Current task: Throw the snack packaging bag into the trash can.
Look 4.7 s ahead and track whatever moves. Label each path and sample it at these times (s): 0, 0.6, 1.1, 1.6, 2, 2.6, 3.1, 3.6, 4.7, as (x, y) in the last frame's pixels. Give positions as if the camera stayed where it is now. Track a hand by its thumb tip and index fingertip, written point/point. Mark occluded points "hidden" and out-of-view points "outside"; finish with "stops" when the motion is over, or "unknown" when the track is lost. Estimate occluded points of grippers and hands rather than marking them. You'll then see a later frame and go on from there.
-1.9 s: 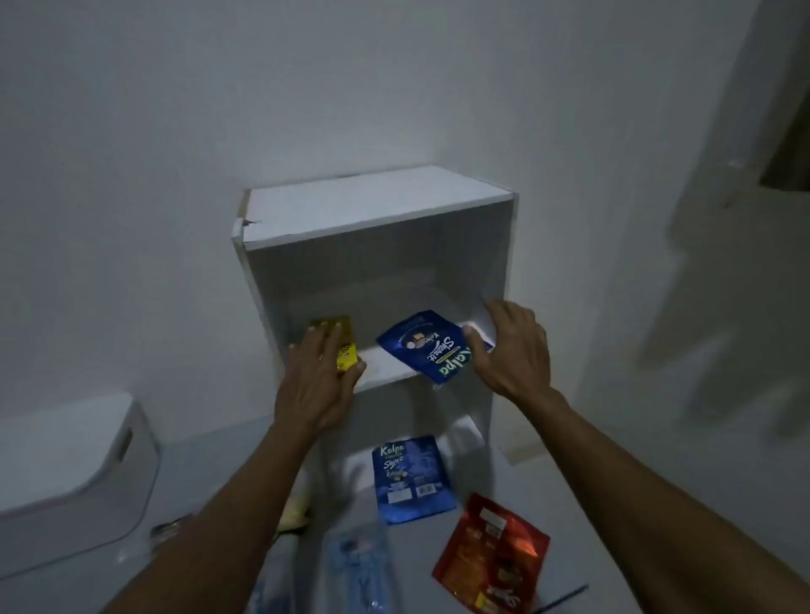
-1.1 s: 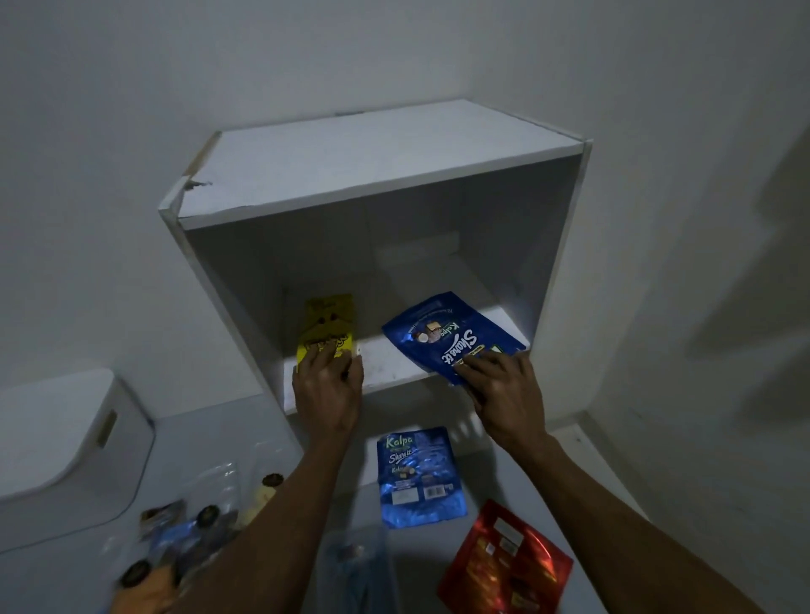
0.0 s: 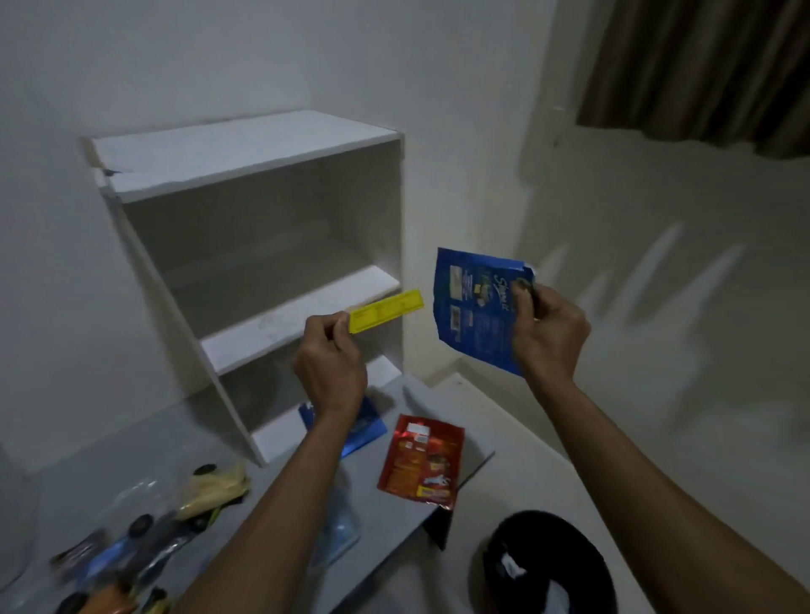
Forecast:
yellow snack wrapper: (383, 311) (521, 455) (524, 545) (523, 599) stops
blue Kalpa snack pouch: (482, 308) (615, 483) (592, 568) (568, 586) (551, 599) stops
blue Kalpa snack pouch: (359, 427) (359, 427) (359, 427) (359, 427) (359, 427) (359, 427) (359, 427) (339, 424) (368, 397)
red snack pouch: (421, 461) (421, 461) (421, 461) (421, 461) (421, 461) (421, 461) (416, 470) (425, 492) (452, 426)
left hand: (339, 315)/(343, 325) (529, 430)/(529, 442) (548, 493)/(547, 507) (581, 504)/(563, 512) (552, 458)/(527, 454) (385, 510)/(366, 510) (346, 429)/(326, 440) (355, 434)/(315, 441) (352, 396)/(347, 401)
right hand: (526, 283)/(516, 285) (691, 456)/(678, 464) (655, 522)/(647, 528) (633, 525)/(635, 529) (611, 462)/(615, 459) (471, 479)/(480, 465) (411, 420)/(420, 405) (405, 427)/(413, 411) (457, 372)/(457, 378)

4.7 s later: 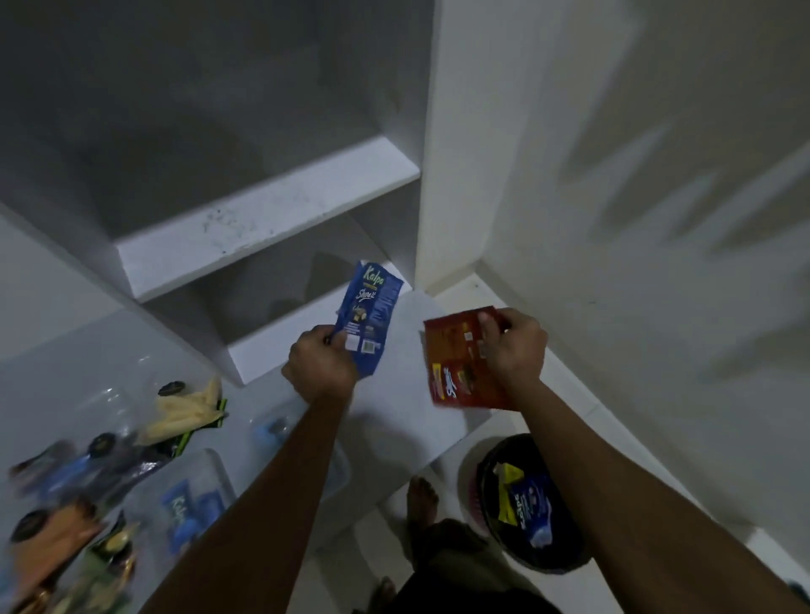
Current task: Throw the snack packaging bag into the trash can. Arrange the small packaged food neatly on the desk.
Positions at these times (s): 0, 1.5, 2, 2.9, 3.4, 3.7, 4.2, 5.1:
blue Kalpa snack pouch: (367, 317) (522, 462) (529, 480) stops
red snack pouch: (466, 360) (581, 504) (547, 537) (547, 537) hidden hidden hidden hidden
clear bag of yellow sticks: (91, 587) (91, 587) (91, 587) (91, 587) (91, 587) (91, 587) (98, 591) outside
left hand: (341, 330)/(335, 334) (582, 471)/(575, 482) (599, 471)/(578, 469) (424, 523)/(385, 491) outside outside outside/(43, 587) outside
right hand: (486, 311)/(483, 317) (671, 507)/(659, 514) (666, 501)/(662, 501) (524, 439)/(528, 413) outside outside (73, 597)/(87, 584) outside

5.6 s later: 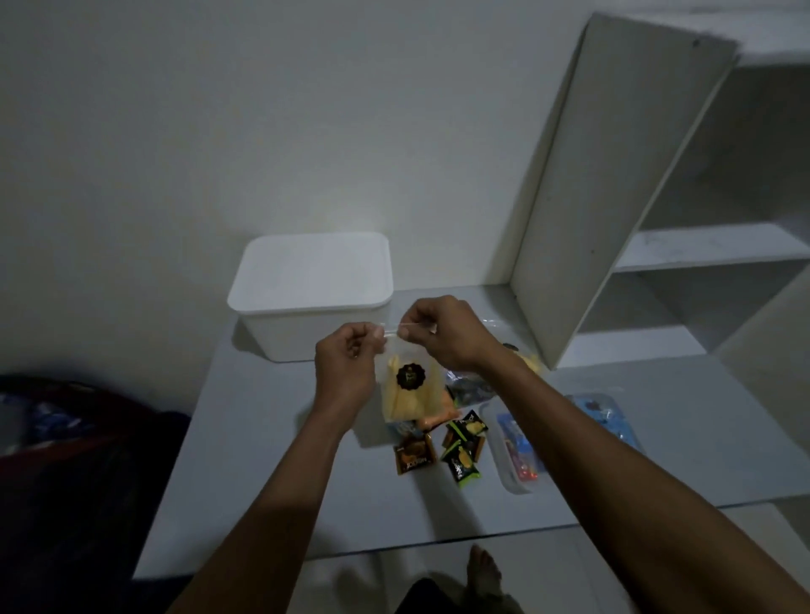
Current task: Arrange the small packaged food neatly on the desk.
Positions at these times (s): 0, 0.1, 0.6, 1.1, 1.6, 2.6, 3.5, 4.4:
clear bag of yellow sticks: (411, 379) (411, 369) (401, 350) (391, 345) (393, 347) (397, 330) (398, 338) (391, 326)
left hand: (378, 330)/(382, 334) (375, 321)/(381, 327) (367, 302)/(373, 307) (357, 301)/(363, 307) (367, 298)/(371, 303) (365, 286)/(368, 289) (374, 291)/(377, 299) (374, 290)/(382, 303)
right hand: (401, 331)/(404, 333) (397, 320)/(400, 323) (381, 299)/(386, 305) (386, 305)/(393, 304) (390, 304)/(396, 306) (413, 286)/(419, 292) (402, 291)/(405, 301) (392, 304)/(391, 319)

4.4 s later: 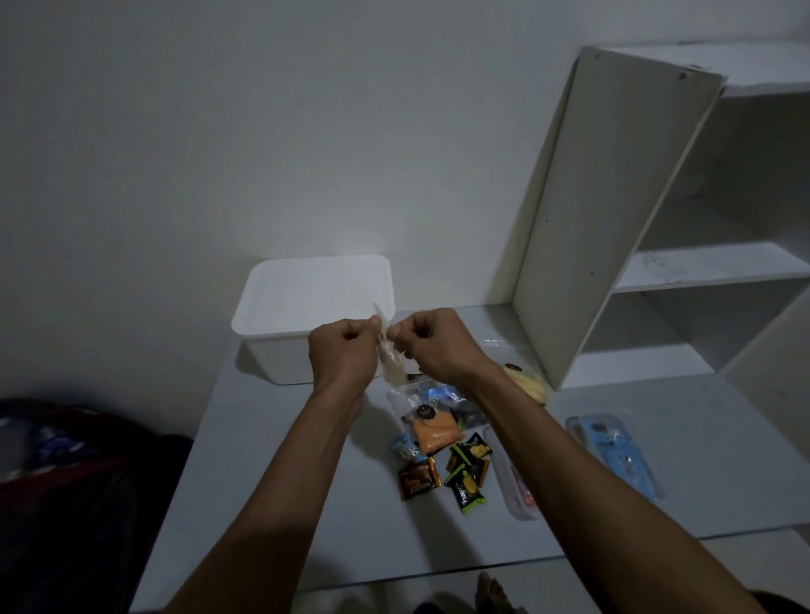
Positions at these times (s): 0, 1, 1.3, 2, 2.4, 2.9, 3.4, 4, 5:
clear bag of yellow sticks: (391, 351) (400, 384) (413, 386) (462, 313) (437, 297) (432, 294) stops
clear bag of orange snacks: (432, 423) (432, 423) (432, 423) (432, 423) (432, 423) (432, 423) (432, 423) (428, 427) (413, 361)
left hand: (374, 315)/(382, 328) (382, 336)/(386, 333) (391, 340)/(392, 342) (442, 282)/(440, 282) (418, 277)/(416, 278) (415, 278)/(411, 277) (433, 280)/(431, 282) (415, 398)/(400, 412) (374, 328)/(378, 330)
right hand: (392, 328)/(391, 343) (425, 344)/(417, 354) (455, 354)/(455, 355) (489, 284)/(488, 287) (454, 274)/(455, 277) (447, 269)/(449, 274) (458, 297)/(463, 296) (445, 404)/(444, 395) (428, 324)/(431, 327)

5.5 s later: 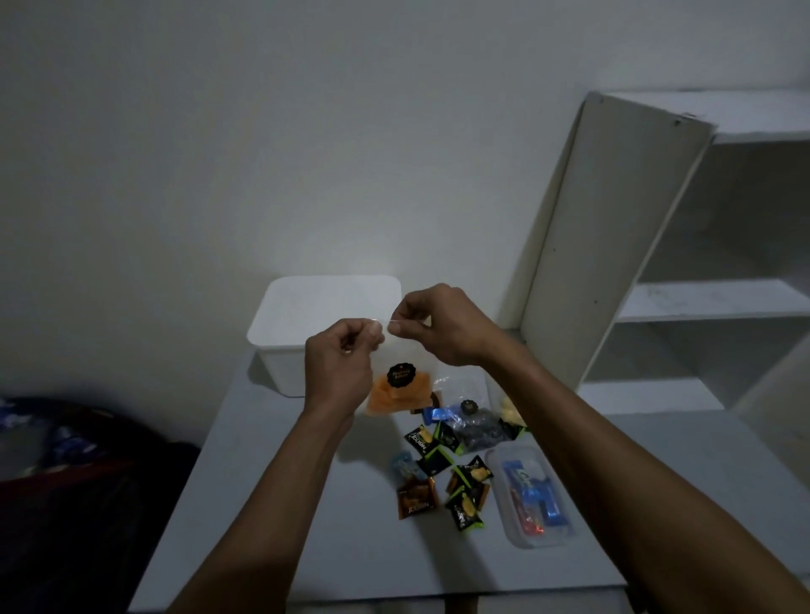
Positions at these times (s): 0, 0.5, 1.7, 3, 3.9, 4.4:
clear bag of orange snacks: (401, 375) (392, 361) (386, 355) (382, 365) (372, 367) (394, 383)
left hand: (375, 324)/(381, 329) (365, 310)/(370, 314) (354, 308)/(358, 311) (377, 316)/(377, 319) (363, 330)/(366, 339) (374, 324)/(377, 323)
right hand: (390, 324)/(394, 326) (378, 307)/(381, 310) (407, 306)/(415, 317) (390, 311)/(398, 329) (384, 337)/(385, 355) (420, 332)/(423, 346)

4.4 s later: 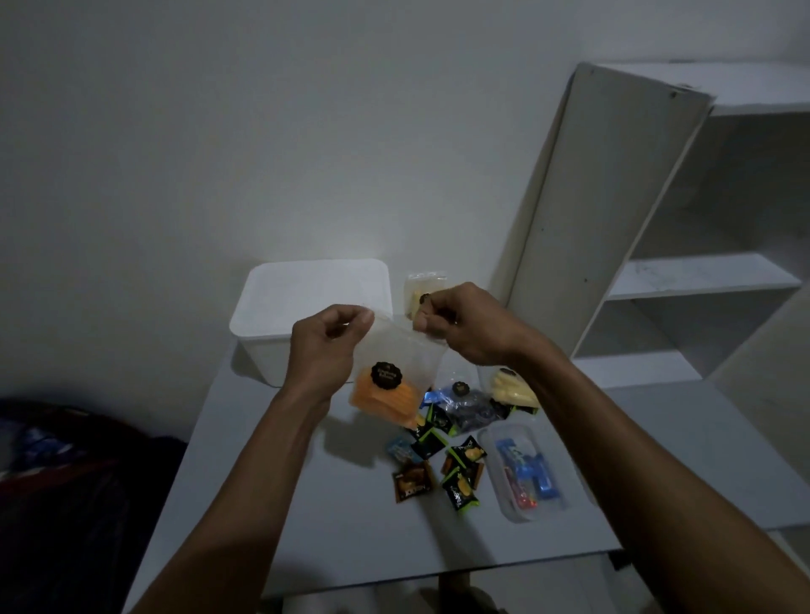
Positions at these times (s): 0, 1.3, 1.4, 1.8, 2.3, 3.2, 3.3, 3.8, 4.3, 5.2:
clear bag of orange snacks: (391, 372) (477, 289) (477, 290) (474, 290) (472, 289) (472, 289) (472, 289) (472, 289) hidden hidden
clear bag of dark snacks: (464, 396) (464, 396) (464, 396) (464, 396) (464, 396) (454, 388) (455, 381) (446, 336) (427, 327) (446, 326)
left hand: (369, 312)/(372, 311) (464, 276)/(464, 276) (463, 277)/(463, 277) (460, 273)/(457, 277) (449, 306)/(442, 311) (428, 360)/(428, 361) (428, 354)/(430, 357) (421, 302)/(424, 303) (404, 283)/(410, 287) (420, 272)/(424, 277)
right hand: (417, 318)/(421, 333) (496, 276)/(497, 280) (496, 277)/(496, 279) (493, 278)/(494, 281) (481, 314)/(483, 313) (460, 351)/(463, 346) (465, 344)/(466, 342) (459, 301)/(462, 295) (419, 278)/(422, 282) (445, 269)/(447, 274)

